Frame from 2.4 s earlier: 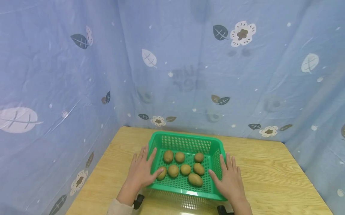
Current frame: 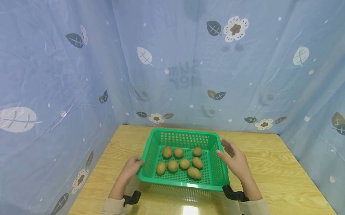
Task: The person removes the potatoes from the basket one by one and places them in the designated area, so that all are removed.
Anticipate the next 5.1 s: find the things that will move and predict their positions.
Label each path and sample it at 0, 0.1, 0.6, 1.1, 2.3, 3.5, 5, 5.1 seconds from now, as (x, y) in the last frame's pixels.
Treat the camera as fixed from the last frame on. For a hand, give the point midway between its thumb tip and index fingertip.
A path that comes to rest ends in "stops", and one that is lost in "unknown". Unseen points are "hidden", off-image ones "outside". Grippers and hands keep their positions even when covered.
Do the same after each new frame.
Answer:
small brown potato: (197, 152) (197, 152) (197, 152) (197, 152) (197, 152) (195, 151) (195, 140) (195, 140)
right hand: (222, 146) (220, 143) (208, 135) (201, 133) (199, 147) (196, 151) (194, 141) (194, 140)

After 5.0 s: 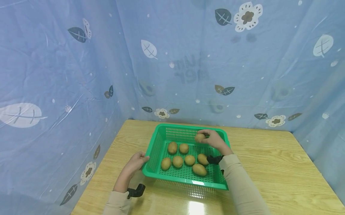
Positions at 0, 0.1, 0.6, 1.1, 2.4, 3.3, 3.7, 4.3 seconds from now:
small brown potato: (201, 138) (200, 137) (201, 133) (211, 130) (244, 140) (241, 150) stops
right hand: (200, 138) (200, 136) (201, 132) (211, 129) (245, 138) (244, 147) stops

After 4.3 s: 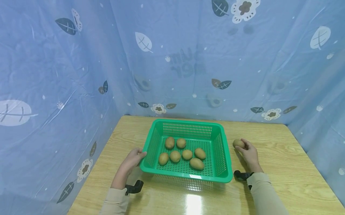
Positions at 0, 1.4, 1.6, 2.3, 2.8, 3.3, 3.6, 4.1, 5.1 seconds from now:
right hand: (241, 142) (250, 134) (248, 129) (230, 124) (220, 124) (211, 123) (206, 124) (201, 133) (199, 149)

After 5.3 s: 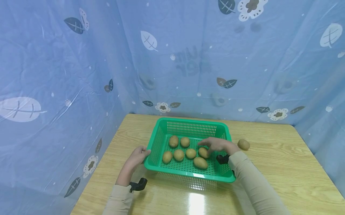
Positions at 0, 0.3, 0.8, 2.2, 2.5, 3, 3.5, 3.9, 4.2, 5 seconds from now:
oval yellow-brown potato: (204, 152) (204, 152) (203, 152) (203, 150) (202, 149) (201, 145) (201, 143) (201, 139) (202, 135) (211, 124)
right hand: (203, 150) (204, 152) (204, 153) (203, 151) (202, 149) (200, 145) (200, 143) (200, 138) (202, 134) (211, 123)

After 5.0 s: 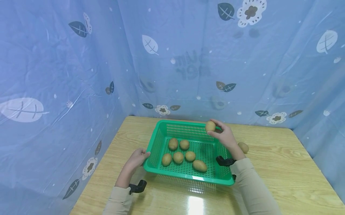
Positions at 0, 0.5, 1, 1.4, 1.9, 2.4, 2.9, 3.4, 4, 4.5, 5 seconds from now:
oval yellow-brown potato: (211, 127) (223, 124) (239, 128) (248, 134) (253, 142) (256, 146) (258, 149) stops
right hand: (211, 126) (225, 122) (241, 127) (249, 132) (255, 139) (259, 144) (260, 146) (259, 146) (260, 146) (263, 146) (263, 141)

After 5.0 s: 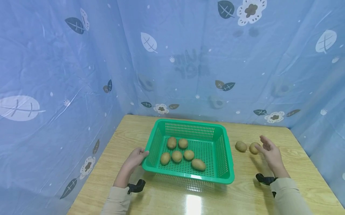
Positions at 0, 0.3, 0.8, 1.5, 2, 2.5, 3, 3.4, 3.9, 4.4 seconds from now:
right hand: (262, 140) (258, 137) (248, 133) (230, 130) (213, 134) (201, 136) (195, 144) (196, 153) (197, 158) (198, 160)

